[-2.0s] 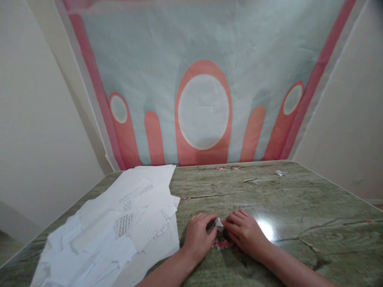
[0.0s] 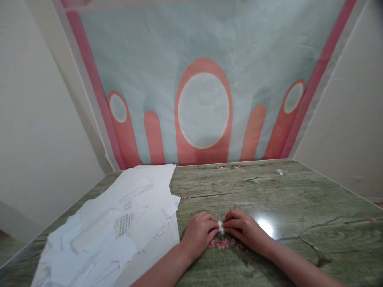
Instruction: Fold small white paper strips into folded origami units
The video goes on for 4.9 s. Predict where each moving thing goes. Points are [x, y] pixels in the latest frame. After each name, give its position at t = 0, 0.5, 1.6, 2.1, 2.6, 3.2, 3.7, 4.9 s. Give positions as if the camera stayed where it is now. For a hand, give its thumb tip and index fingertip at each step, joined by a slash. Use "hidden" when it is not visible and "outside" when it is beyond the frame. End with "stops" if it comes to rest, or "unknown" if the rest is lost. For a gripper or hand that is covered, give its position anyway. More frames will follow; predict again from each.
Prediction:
left hand: [221, 231]/[222, 229] [218, 226]/[218, 227] [217, 223]/[215, 220] [217, 224]/[216, 221] [215, 224]/[215, 222] [218, 228]/[218, 221] [219, 225]/[218, 226] [222, 223]/[217, 226]
right hand: [225, 229]/[222, 230] [225, 224]/[225, 230] [226, 224]/[225, 225] [228, 223]/[227, 225] [226, 224]/[224, 222] [224, 226]/[223, 225] [223, 223]/[223, 223] [222, 227]/[225, 232]

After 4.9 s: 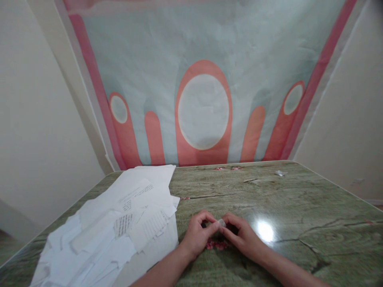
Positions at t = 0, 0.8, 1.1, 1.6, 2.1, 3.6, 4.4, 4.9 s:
left hand: [220, 224]/[216, 227] [218, 228]/[218, 229] [217, 232]/[218, 232] [219, 229]/[218, 231] [217, 226]/[216, 229] [219, 230]/[217, 226] stops
right hand: [221, 228]/[224, 234] [226, 225]/[225, 230] [224, 227]/[226, 234] [225, 228]/[224, 233] [224, 226]/[227, 231] [223, 227]/[221, 225] [225, 230]/[224, 229] [223, 228]/[221, 230]

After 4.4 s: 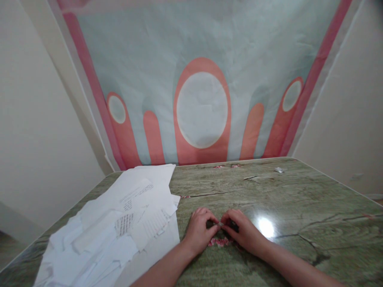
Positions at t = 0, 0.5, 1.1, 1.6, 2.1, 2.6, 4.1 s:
right hand: [225, 227]/[224, 226] [223, 225]/[221, 227] [224, 224]/[223, 226] [224, 227]/[228, 233] [224, 221]/[226, 226] [224, 227]/[223, 230] [226, 227]/[222, 226]

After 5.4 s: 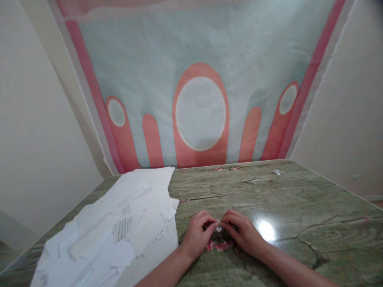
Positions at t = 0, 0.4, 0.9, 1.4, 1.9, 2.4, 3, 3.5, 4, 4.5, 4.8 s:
small folded white paper origami unit: [218, 226] [219, 224] [219, 225] [218, 225] [219, 216] [218, 215] [219, 223] [219, 223] [219, 222] [226, 210] [254, 185]
left hand: [217, 224]/[219, 227] [217, 222]/[218, 225] [217, 223]/[218, 226] [217, 222]/[218, 226] [211, 214]/[211, 218] [209, 212]/[210, 216] [213, 221]/[216, 225] [214, 221]/[216, 224] [213, 219]/[216, 223] stops
right hand: [223, 224]/[222, 229] [225, 222]/[225, 227] [225, 223]/[224, 227] [224, 224]/[222, 227] [227, 217]/[226, 222] [229, 216]/[226, 220] [225, 221]/[223, 225] [225, 221]/[223, 224] [226, 221]/[225, 224] [233, 208]/[232, 212] [262, 186]/[260, 187]

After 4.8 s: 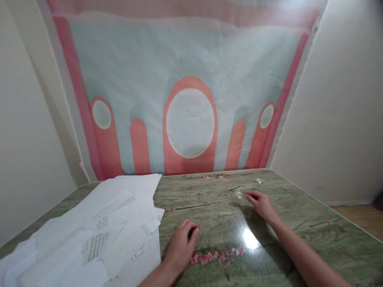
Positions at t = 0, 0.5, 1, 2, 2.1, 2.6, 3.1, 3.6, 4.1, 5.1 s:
small folded white paper origami unit: [239, 194] [264, 186] [264, 183] [262, 186] stops
white paper strip: hidden hidden hidden hidden hidden [139, 242] [142, 240] [202, 251] [209, 247] [206, 247]
left hand: [197, 228]/[200, 232] [198, 227]/[200, 232] [199, 228]/[201, 232] [194, 246]/[199, 233] [187, 250]/[192, 235] [136, 254]/[135, 238] [135, 248]/[138, 243] [204, 266]/[204, 268] [204, 256]/[207, 255] outside/[219, 258]
right hand: [245, 195]/[244, 196] [270, 186]/[270, 183] [269, 183]/[269, 180] [215, 257]/[206, 256] [215, 258]/[207, 258] [215, 258]/[207, 258] [216, 256]/[206, 254] [219, 258]/[210, 255] [221, 249]/[220, 256] [219, 242]/[218, 248]

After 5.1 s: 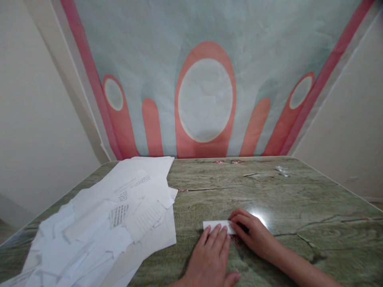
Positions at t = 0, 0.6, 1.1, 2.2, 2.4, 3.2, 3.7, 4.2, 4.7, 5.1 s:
left hand: [241, 280]/[232, 238] [241, 280]/[231, 235] [241, 280]/[230, 234] [237, 270]/[227, 232] [234, 266]/[226, 232] [237, 264]/[227, 232] [235, 261]/[227, 233] [236, 262]/[227, 233] [235, 261]/[227, 235] [214, 246]/[209, 235]
right hand: [233, 224]/[231, 229] [233, 223]/[229, 223] [233, 223]/[229, 223] [234, 223]/[229, 221] [233, 223]/[229, 220] [230, 241]/[225, 238] [228, 248]/[225, 238] [238, 239]/[239, 241] [234, 244]/[230, 239] [234, 241]/[229, 237]

